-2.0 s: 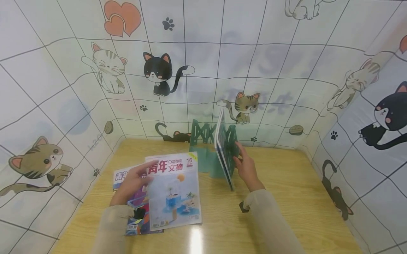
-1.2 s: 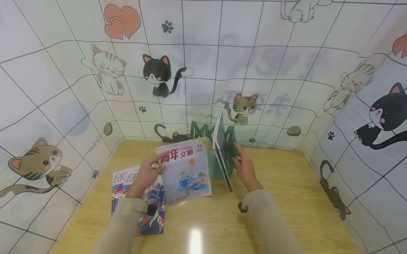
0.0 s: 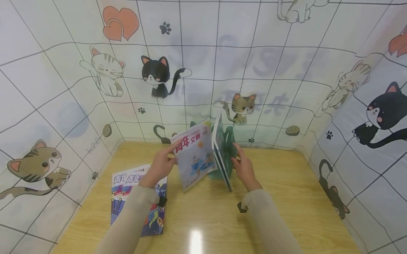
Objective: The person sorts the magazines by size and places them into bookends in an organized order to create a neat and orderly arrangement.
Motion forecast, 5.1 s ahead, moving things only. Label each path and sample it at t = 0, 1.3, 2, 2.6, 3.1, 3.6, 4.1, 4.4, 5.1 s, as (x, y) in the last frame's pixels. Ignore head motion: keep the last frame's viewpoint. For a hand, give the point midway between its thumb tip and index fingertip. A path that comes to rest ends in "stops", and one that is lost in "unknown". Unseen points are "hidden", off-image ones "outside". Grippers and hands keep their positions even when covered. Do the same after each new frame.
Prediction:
white and pale blue magazine with red title: (195, 155) (200, 149) (204, 146) stops
left hand: (182, 149) (193, 145) (200, 144) (202, 146) (202, 150) (202, 156) (193, 165) (184, 169) (165, 173)

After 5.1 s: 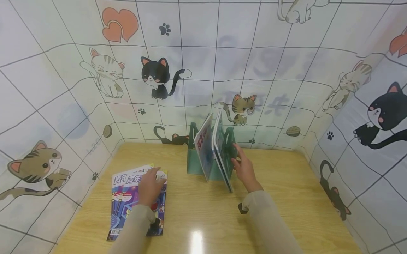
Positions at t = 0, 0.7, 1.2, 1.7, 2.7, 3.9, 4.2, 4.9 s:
purple illustrated magazine: (134, 201) (134, 201) (145, 206) (146, 203) (153, 207) (162, 199) (165, 197) (178, 189)
left hand: (165, 173) (152, 178) (146, 182) (141, 185) (139, 185) (147, 176) (151, 174) (160, 171)

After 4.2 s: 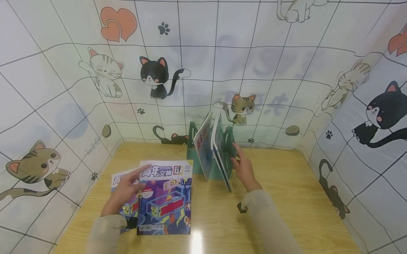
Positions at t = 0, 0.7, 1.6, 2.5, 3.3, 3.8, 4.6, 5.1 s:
purple illustrated magazine: (165, 197) (176, 189) (184, 175) (193, 161) (197, 153) (200, 150) (203, 147) (204, 143)
left hand: (150, 174) (160, 170) (167, 167) (181, 158) (190, 151) (195, 149) (198, 146) (202, 142)

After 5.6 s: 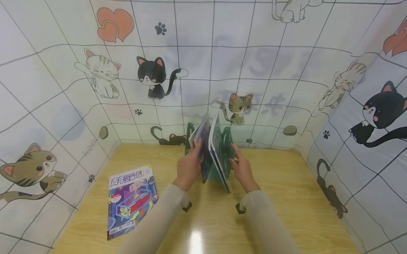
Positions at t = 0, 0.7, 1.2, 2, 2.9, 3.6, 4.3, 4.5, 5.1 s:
left hand: (202, 148) (203, 149) (201, 152) (192, 163) (163, 172) (143, 175) (133, 180) (133, 182) (125, 184)

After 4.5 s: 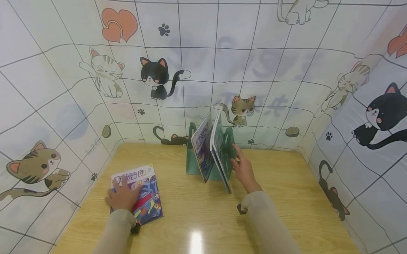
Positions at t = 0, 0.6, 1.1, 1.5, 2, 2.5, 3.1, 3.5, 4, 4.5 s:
purple illustrated magazine: (139, 198) (139, 198) (143, 198) (150, 198) (155, 197) (156, 194) (157, 192) (159, 191) (163, 189) (171, 184)
left hand: (135, 180) (127, 183) (127, 186) (130, 185) (131, 183) (133, 179) (134, 176) (135, 173) (141, 170) (150, 167)

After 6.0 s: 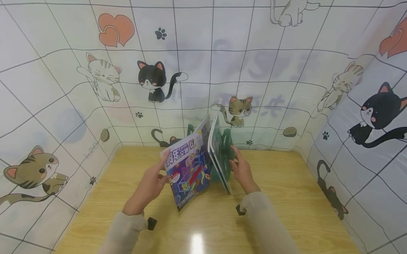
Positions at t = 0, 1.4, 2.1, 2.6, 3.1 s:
purple illustrated magazine: (188, 169) (194, 150) (200, 145) (202, 146) (203, 148)
left hand: (172, 164) (187, 150) (196, 147) (202, 146) (204, 147)

